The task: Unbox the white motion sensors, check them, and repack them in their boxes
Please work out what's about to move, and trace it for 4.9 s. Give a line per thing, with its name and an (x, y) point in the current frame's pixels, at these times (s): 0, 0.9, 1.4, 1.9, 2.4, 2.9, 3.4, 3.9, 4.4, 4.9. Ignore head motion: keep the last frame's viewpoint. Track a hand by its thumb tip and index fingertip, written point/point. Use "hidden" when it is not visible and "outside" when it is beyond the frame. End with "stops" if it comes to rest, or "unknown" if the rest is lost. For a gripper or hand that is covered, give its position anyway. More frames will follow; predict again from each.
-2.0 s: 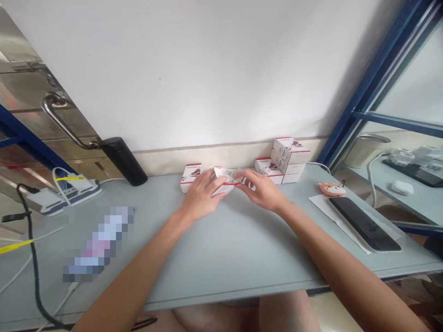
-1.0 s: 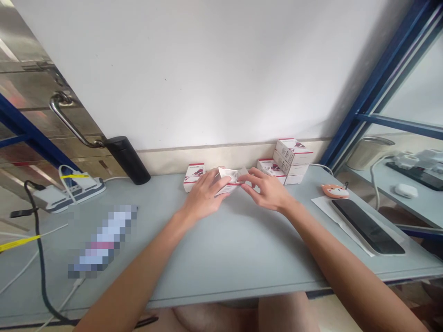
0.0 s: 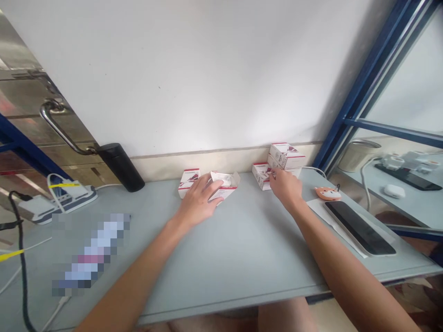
white and red sensor box: (222, 186) (220, 194) (220, 184) (221, 182) (224, 189) (221, 191) (227, 191) (222, 191) (222, 189) (224, 196)
white motion sensor: hidden hidden hidden hidden hidden hidden hidden (247, 178) (258, 170) (252, 174)
clear plastic bag: hidden hidden hidden hidden hidden hidden hidden (250, 175) (259, 169) (253, 174)
small white mounting bracket: hidden hidden (234, 183) (249, 190) hidden hidden hidden hidden hidden hidden
left hand: (217, 196)/(221, 186) (223, 197)/(235, 187) (224, 198)/(232, 191) (224, 200)/(233, 193) (228, 201)/(227, 186) (250, 229)/(256, 225) (227, 204)/(224, 182) (224, 200)/(219, 184) (218, 196)/(219, 181) (219, 192)/(222, 183)
right hand: (273, 174)/(272, 173) (239, 185)/(230, 182) (241, 184)/(233, 181) (242, 187)/(236, 189) (243, 188)/(240, 190) (244, 187)/(243, 191) (246, 185)/(246, 186) (265, 163)/(262, 170) (280, 159)/(283, 162) (269, 165)/(267, 172)

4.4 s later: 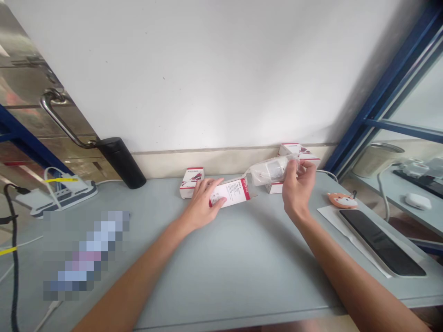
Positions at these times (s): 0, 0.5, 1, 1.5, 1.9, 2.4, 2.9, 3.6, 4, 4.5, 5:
white motion sensor: (267, 172) (261, 176) (234, 188) (208, 182) (229, 192) (240, 204) (254, 217) (243, 206) (238, 205) (236, 213) (236, 213)
clear plastic bag: (270, 171) (262, 175) (257, 174) (222, 176) stops
left hand: (223, 198)/(224, 181) (224, 193)/(227, 183) (223, 183)/(230, 184) (203, 180)/(199, 179) (230, 194)/(221, 186) (233, 191)/(249, 196) (253, 209)/(261, 199) (242, 214)/(252, 192) (236, 219)/(247, 194) (228, 205)/(249, 198) (226, 205)/(248, 199)
right hand: (294, 160)/(296, 164) (280, 166)/(277, 173) (269, 166)/(262, 169) (256, 174)/(255, 173) (251, 177)/(241, 182) (257, 175)/(253, 180) (307, 148)/(302, 152) (347, 145)/(341, 146) (338, 146)/(334, 149) (337, 145)/(335, 152) (301, 162)/(302, 166)

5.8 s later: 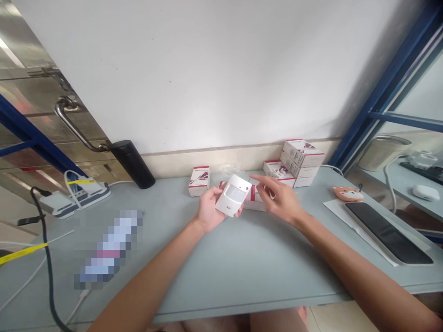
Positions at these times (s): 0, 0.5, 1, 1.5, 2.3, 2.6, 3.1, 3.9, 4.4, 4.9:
white motion sensor: (233, 196) (197, 175) (206, 177) (226, 188) (231, 190) (229, 188) (240, 180) (234, 177) stops
clear plastic bag: (228, 172) (227, 171) (235, 167) (258, 162) (253, 161) (243, 162) (244, 162) (235, 170) (237, 176) (235, 176)
left hand: (224, 189)/(237, 187) (189, 177)/(200, 166) (198, 178)/(210, 170) (218, 183)/(232, 181) (224, 189)/(230, 172) (222, 186)/(227, 172) (230, 182)/(230, 174) (231, 190)/(233, 183) (236, 195)/(235, 181) (238, 189)/(232, 182)
right hand: (260, 190)/(251, 179) (239, 172)/(234, 173) (244, 164)/(242, 164) (265, 168)/(260, 169) (260, 171)/(254, 171) (254, 174)/(253, 166) (247, 177)/(248, 171) (239, 191)/(239, 186) (240, 189)/(238, 181) (239, 191)/(237, 185)

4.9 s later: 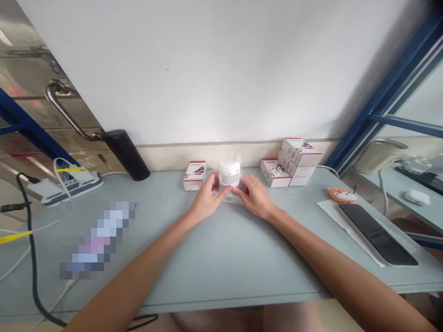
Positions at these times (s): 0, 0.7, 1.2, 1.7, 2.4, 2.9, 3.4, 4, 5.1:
white and red sensor box: (233, 197) (233, 197) (233, 197) (233, 197) (233, 197) (233, 197) (233, 197) (238, 192) (232, 181)
white motion sensor: (229, 175) (221, 177) (227, 173) (225, 177) (226, 186) (232, 167) (222, 191) (265, 173) (258, 170)
clear plastic bag: (229, 172) (223, 176) (229, 173) (227, 177) (227, 185) (232, 167) (222, 187) (265, 172) (259, 169)
left hand: (232, 185)/(227, 179) (218, 171)/(221, 170) (230, 184)/(210, 157) (227, 181)/(216, 169) (220, 171)/(232, 179) (221, 171)/(225, 179) (217, 170)/(220, 184) (230, 204)/(233, 188) (221, 194)/(223, 182)
right hand: (233, 188)/(232, 181) (231, 185)/(237, 172) (245, 176)/(251, 174) (246, 175)/(245, 174) (243, 173)/(244, 178) (248, 168)/(250, 174) (224, 209)/(225, 176) (257, 184)/(261, 161) (251, 174)/(261, 156)

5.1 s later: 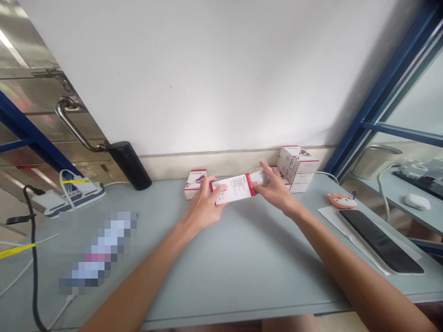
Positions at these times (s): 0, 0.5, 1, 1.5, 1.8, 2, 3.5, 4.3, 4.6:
white and red sensor box: (233, 189) (230, 188) (232, 193) (233, 204) (231, 202) (233, 203) (241, 202) (232, 201) (232, 195)
small white mounting bracket: hidden hidden hidden hidden hidden hidden hidden (276, 178) (237, 186)
left hand: (223, 202)/(224, 190) (222, 201)/(222, 190) (234, 211)/(225, 187) (235, 203)/(224, 182) (232, 201)/(226, 195) (234, 205)/(228, 194) (241, 209)/(230, 188) (234, 206)/(219, 187) (237, 209)/(227, 191)
right hand: (251, 182)/(261, 164) (253, 180)/(260, 161) (241, 194)/(238, 183) (244, 198)/(231, 190) (239, 197)/(236, 187) (239, 198)/(239, 195) (255, 176)/(254, 180) (273, 177)/(272, 177) (245, 193)/(245, 191)

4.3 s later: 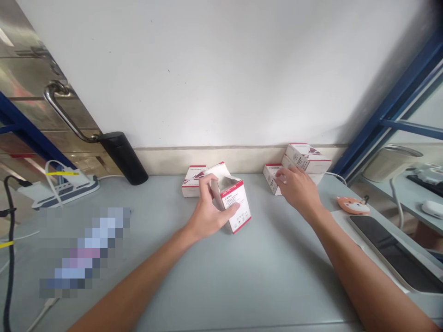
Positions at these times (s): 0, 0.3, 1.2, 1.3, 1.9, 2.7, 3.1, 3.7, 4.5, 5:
white and red sensor box: (234, 203) (234, 196) (233, 194) (231, 194) (230, 193) (234, 195) (233, 194) (234, 199) (234, 199) (229, 178)
small white mounting bracket: (282, 178) (240, 186) hidden hidden hidden hidden hidden hidden hidden hidden
small packet of screws: hidden hidden hidden hidden (280, 173) (243, 184) hidden hidden hidden hidden
left hand: (235, 207)/(219, 185) (238, 210)/(228, 190) (228, 205)/(232, 193) (227, 202)/(232, 187) (227, 200)/(234, 185) (231, 204)/(242, 190) (231, 204)/(237, 186) (236, 202)/(229, 183) (234, 201)/(230, 184) (212, 182)/(206, 168)
right hand: (278, 177)/(277, 176) (249, 195)/(249, 193) (238, 205)/(229, 196) (252, 189)/(243, 178) (281, 175)/(278, 173) (251, 185)/(248, 186) (247, 190)/(245, 185) (244, 191)/(247, 177) (242, 193)/(235, 187) (235, 203)/(239, 176)

